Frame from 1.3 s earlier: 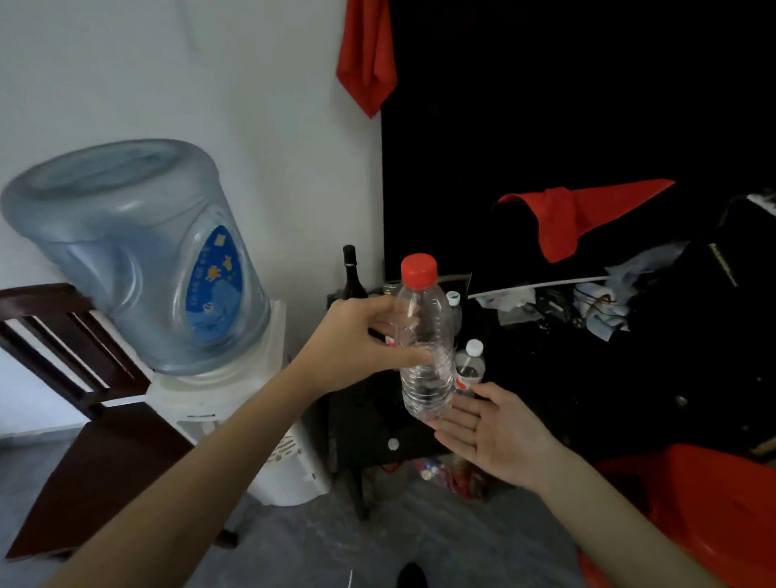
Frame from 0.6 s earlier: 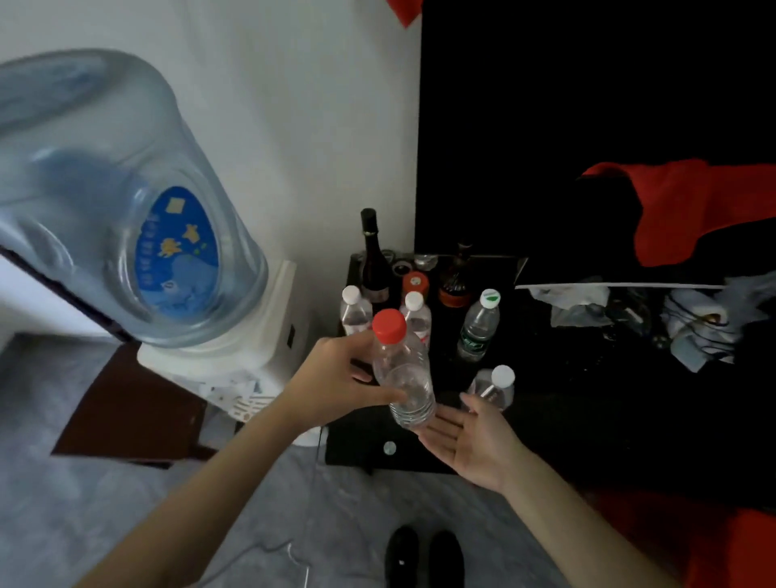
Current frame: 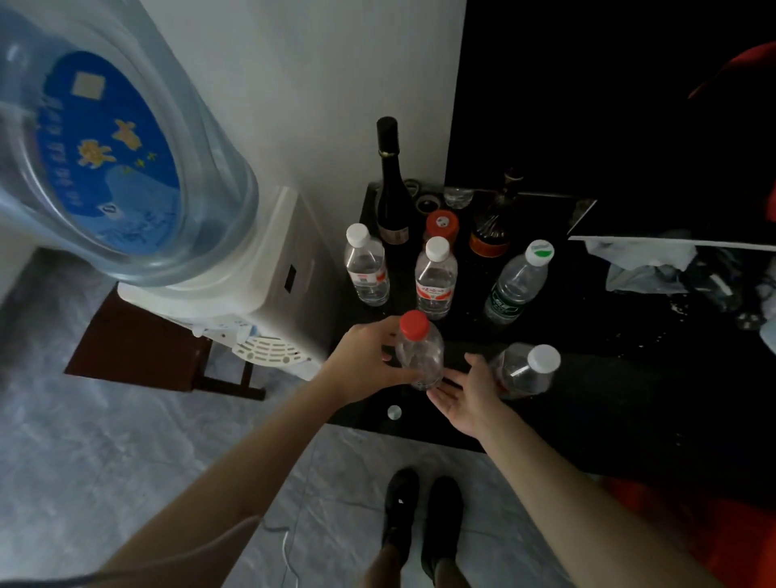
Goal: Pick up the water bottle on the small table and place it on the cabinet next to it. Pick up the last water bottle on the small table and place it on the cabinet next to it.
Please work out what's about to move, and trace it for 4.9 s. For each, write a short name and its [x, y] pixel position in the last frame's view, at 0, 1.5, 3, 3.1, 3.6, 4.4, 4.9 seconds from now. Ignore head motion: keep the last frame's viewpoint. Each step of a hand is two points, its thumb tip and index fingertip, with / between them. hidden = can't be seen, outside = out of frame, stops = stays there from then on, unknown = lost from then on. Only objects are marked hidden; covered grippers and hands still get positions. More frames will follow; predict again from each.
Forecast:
clear water bottle with red cap: [420, 352] [411, 400] hidden hidden hidden hidden hidden
left hand: [422, 374]/[418, 332] [300, 335]/[263, 250] unknown
right hand: [463, 356]/[433, 372] [387, 312]/[406, 242] unknown

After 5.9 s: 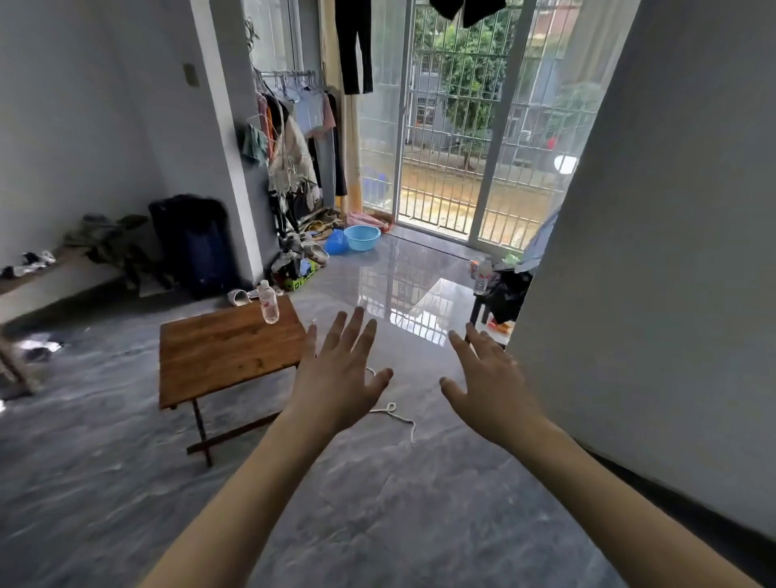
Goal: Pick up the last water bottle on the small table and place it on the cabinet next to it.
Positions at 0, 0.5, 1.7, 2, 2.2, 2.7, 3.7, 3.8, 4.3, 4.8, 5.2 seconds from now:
left hand: [389, 362]/[371, 310] [424, 283]/[409, 249] [380, 189]/[369, 174] [375, 187]/[364, 173] [378, 182]/[366, 168] [358, 185]/[341, 176] [276, 226]/[254, 230] [276, 230]/[254, 237] [268, 254]/[248, 260] [278, 287]/[257, 297] [276, 296]/[261, 302]
right hand: [441, 376]/[453, 328] [456, 289]/[466, 258] [400, 187]/[403, 172] [389, 181]/[391, 167] [387, 172]/[387, 160] [367, 180]/[361, 170] [276, 213]/[261, 209] [274, 218]/[259, 215] [263, 242]/[250, 245] [278, 286]/[265, 290] [278, 306]/[264, 310]

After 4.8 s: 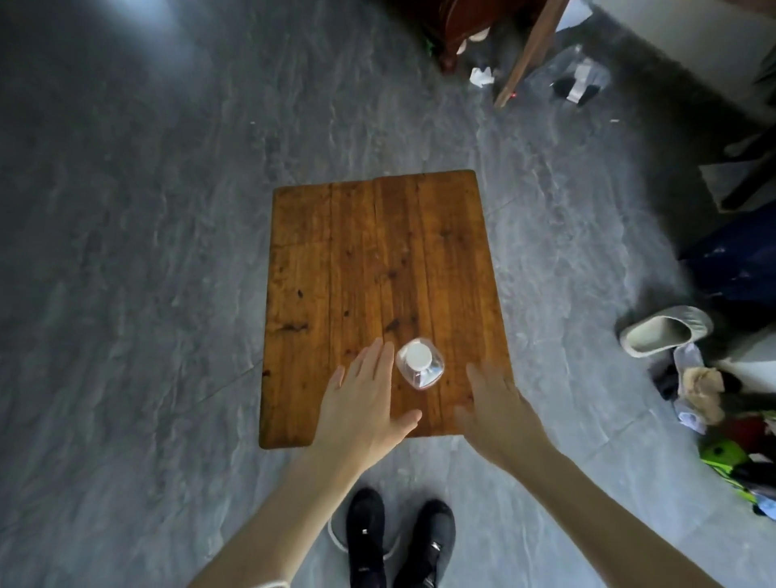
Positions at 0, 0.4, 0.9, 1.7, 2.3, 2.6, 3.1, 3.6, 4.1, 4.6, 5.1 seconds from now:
water bottle with white cap and red-white label: [420, 363] [420, 364] [424, 366] outside hidden hidden hidden hidden hidden hidden hidden
left hand: [425, 405]/[388, 332] [438, 395]/[412, 347] [434, 397]/[422, 346] outside unknown
right hand: [459, 407]/[468, 365] [434, 395]/[438, 358] [459, 363]/[436, 374] outside/[672, 400] unknown

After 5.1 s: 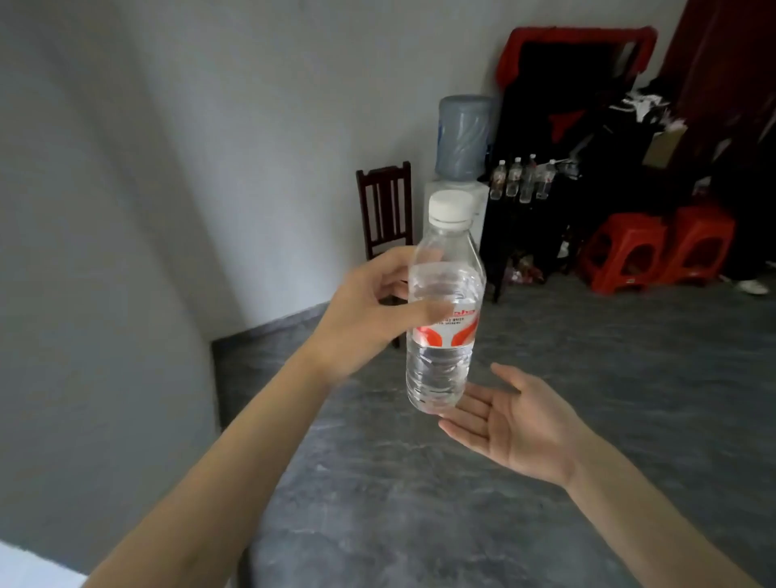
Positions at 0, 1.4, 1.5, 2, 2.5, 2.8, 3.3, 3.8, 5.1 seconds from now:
water bottle with white cap and red-white label: [444, 306] [491, 157] [505, 152] [536, 148] [553, 128] [556, 126] [558, 121] [545, 137] [514, 180]
left hand: [451, 307]/[448, 257] [494, 150]/[495, 140] [508, 143]/[507, 134] [538, 143]/[534, 134] [556, 120]/[551, 118] [558, 119]/[555, 116] [559, 118]/[559, 110] [546, 136]/[540, 131] [517, 183]/[510, 177]
right hand: [485, 368]/[440, 391] [508, 214]/[485, 222] [519, 207]/[498, 215] [547, 190]/[528, 196] [559, 168]/[544, 173] [561, 160]/[547, 167] [561, 154]/[550, 161] [547, 162]/[541, 167] [517, 199]/[514, 200]

